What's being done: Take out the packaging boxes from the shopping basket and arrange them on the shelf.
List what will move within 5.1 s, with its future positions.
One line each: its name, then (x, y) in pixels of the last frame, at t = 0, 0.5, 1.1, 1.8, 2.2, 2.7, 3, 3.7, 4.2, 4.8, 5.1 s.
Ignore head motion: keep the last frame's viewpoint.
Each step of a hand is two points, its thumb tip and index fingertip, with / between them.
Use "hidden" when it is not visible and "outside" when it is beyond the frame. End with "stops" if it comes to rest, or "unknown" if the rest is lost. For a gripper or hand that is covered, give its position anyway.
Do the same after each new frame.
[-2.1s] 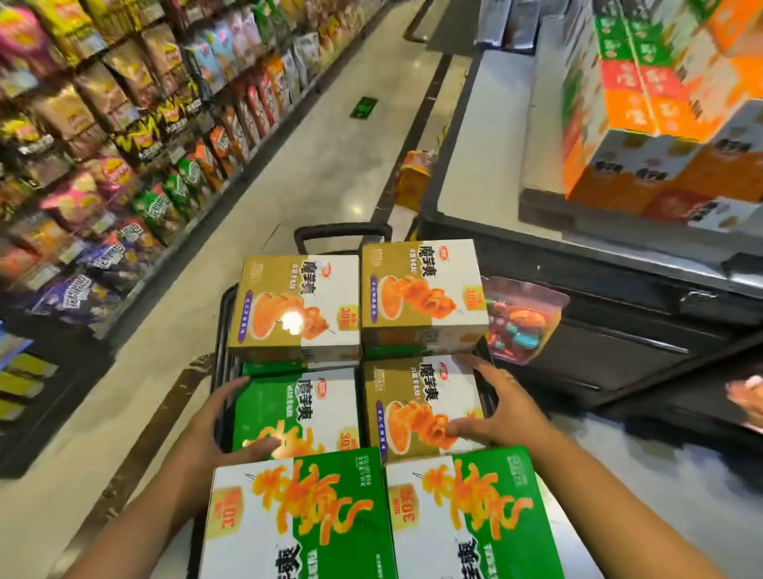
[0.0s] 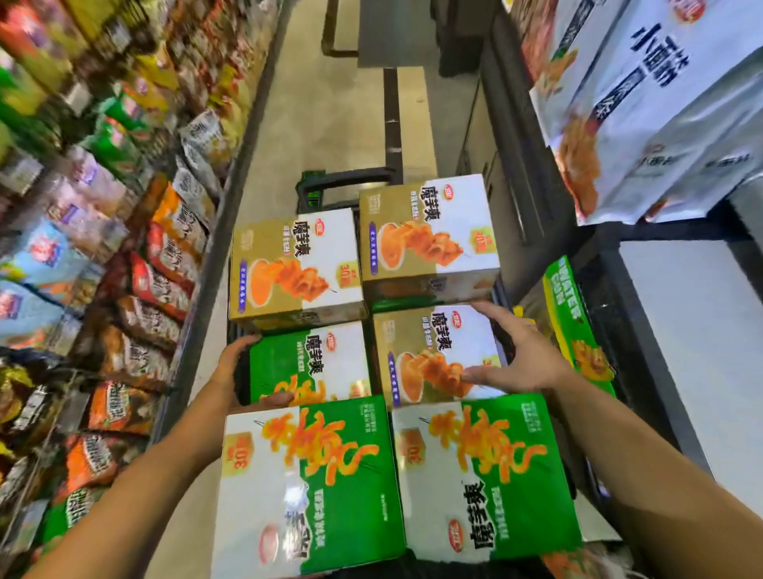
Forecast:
black shopping basket: (376, 376) (379, 223) (393, 241) (397, 249) stops
green and white snack box: (310, 487) (318, 241) (361, 251) (370, 265) (371, 247) (372, 252) (371, 251) (368, 218) (352, 163) (370, 117) (379, 131)
green and white snack box: (483, 478) (432, 266) (426, 263) (424, 277) (418, 262) (420, 265) (418, 264) (422, 243) (406, 148) (437, 142) (450, 164)
gold and white snack box: (296, 266) (336, 131) (366, 187) (373, 207) stops
gold and white snack box: (428, 233) (427, 114) (417, 178) (420, 202) (415, 195) (415, 195) (415, 195) (415, 195) (415, 195) hidden hidden
right hand: (457, 372)/(469, 300) (426, 193)/(444, 159) (420, 228)/(429, 209) (423, 253)/(431, 234) (424, 240)/(433, 236) (416, 265)/(439, 246) (418, 262)/(433, 248) (436, 239)/(447, 240) (417, 143)/(436, 162) (423, 145)/(456, 164) (453, 152)/(476, 180)

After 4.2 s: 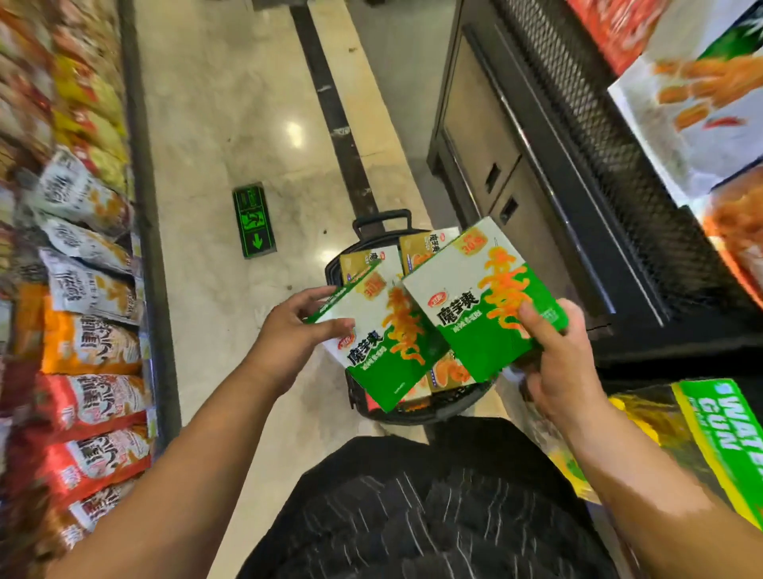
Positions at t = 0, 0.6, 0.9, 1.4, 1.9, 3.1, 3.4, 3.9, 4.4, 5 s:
green and white snack box: (381, 334) (494, 403) (603, 556) outside hidden hidden hidden hidden hidden hidden
green and white snack box: (483, 298) (697, 464) outside outside hidden hidden hidden hidden hidden hidden
left hand: (352, 323)/(341, 289) (484, 298)/(461, 263) (630, 414)/(582, 355) outside unknown
right hand: (517, 305)/(535, 303) outside/(675, 418) outside unknown

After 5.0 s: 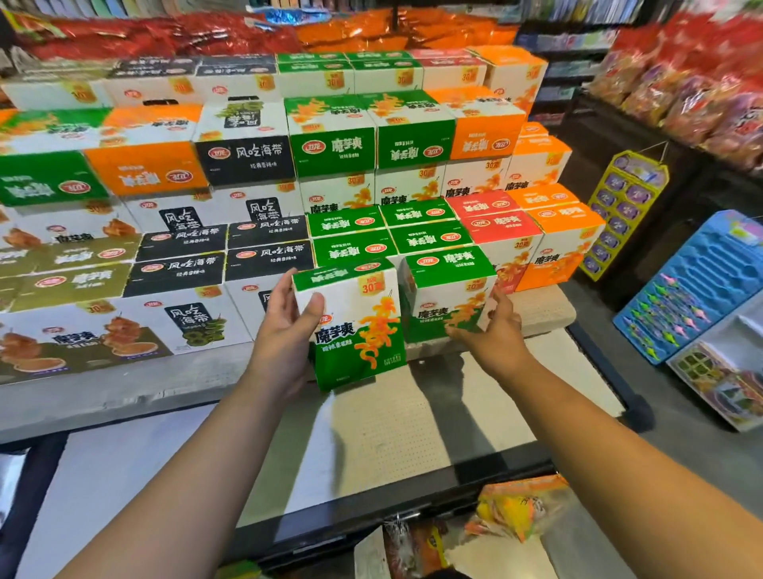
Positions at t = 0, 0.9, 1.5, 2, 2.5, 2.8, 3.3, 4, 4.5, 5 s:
green and white snack box: (351, 325) (368, 316) (372, 309) (368, 304) (375, 306) stops
left hand: (318, 296)/(301, 268) (357, 315)/(325, 264) (362, 325)/(324, 285) (360, 334)/(312, 302) (322, 491)/(255, 459) outside outside outside outside outside
right hand: (450, 328)/(490, 287) (385, 337)/(408, 309) (401, 325)/(416, 333) (408, 343)/(410, 336) (369, 453)/(348, 402) outside/(258, 530) outside outside outside outside

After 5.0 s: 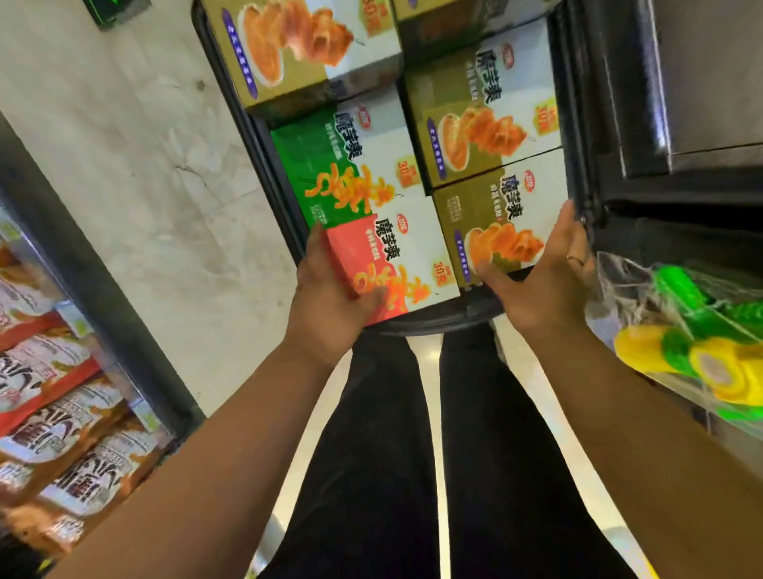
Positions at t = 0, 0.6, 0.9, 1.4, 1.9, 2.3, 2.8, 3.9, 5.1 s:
red and white snack box: (391, 260) (386, 266) (387, 266) (390, 279) (392, 293) (334, 362) hidden hidden hidden
gold and white snack box: (503, 217) (506, 221) (509, 216) (507, 218) (541, 240) outside hidden hidden hidden
left hand: (388, 281)/(329, 226) (380, 271)/(331, 231) (371, 265)/(326, 238) (369, 249)/(324, 243) (359, 296)/(335, 249) (52, 488)/(151, 289) unknown
right hand: (478, 252)/(572, 199) (518, 227)/(569, 214) (535, 238)/(585, 220) (522, 242)/(582, 213) (573, 255)/(637, 216) unknown

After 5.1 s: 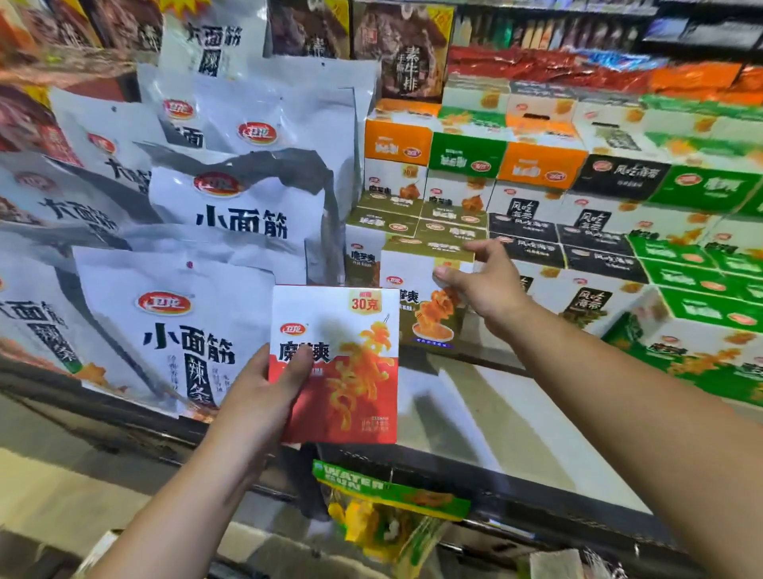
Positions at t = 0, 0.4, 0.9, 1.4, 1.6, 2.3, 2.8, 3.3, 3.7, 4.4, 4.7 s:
red and white snack box: (335, 364) (344, 353) (344, 347) (343, 338) (352, 331) (563, 381) outside outside outside outside outside
gold and white snack box: (426, 294) (388, 269) (372, 266) (371, 263) (370, 271) stops
left hand: (305, 345)/(309, 355) (316, 347)/(311, 342) (320, 347)/(312, 336) (330, 341)/(319, 333) (333, 337)/(332, 329) (545, 357)/(521, 354) outside outside outside outside outside
right hand: (434, 266)/(462, 244) (394, 260)/(421, 236) (377, 263)/(403, 241) (390, 262)/(401, 242) (427, 263)/(425, 257) (598, 382)/(616, 349) outside outside outside outside outside

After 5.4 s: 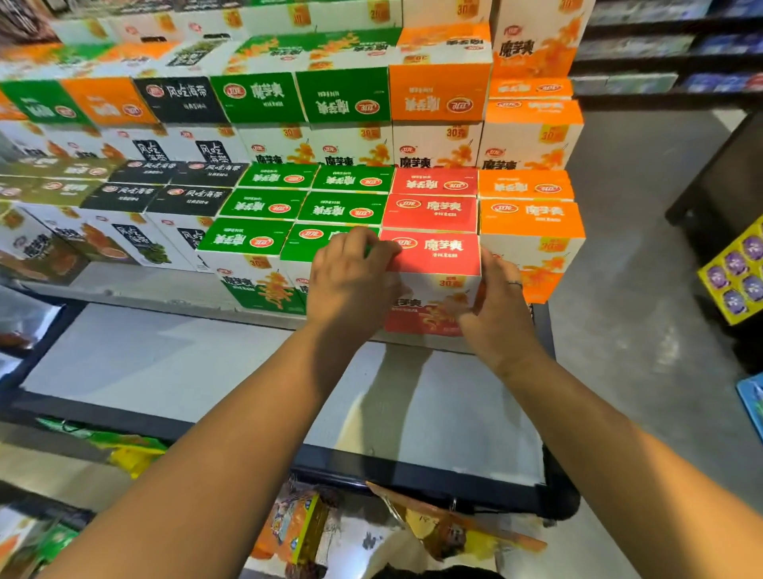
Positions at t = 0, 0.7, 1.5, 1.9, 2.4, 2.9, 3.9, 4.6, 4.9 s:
red and white snack box: (429, 284) (354, 349) hidden hidden hidden hidden hidden hidden hidden
left hand: (402, 284)/(388, 243) (152, 449)/(109, 368) outside outside outside outside outside outside outside
right hand: (443, 301)/(472, 244) (211, 426)/(219, 339) outside outside outside outside outside outside outside

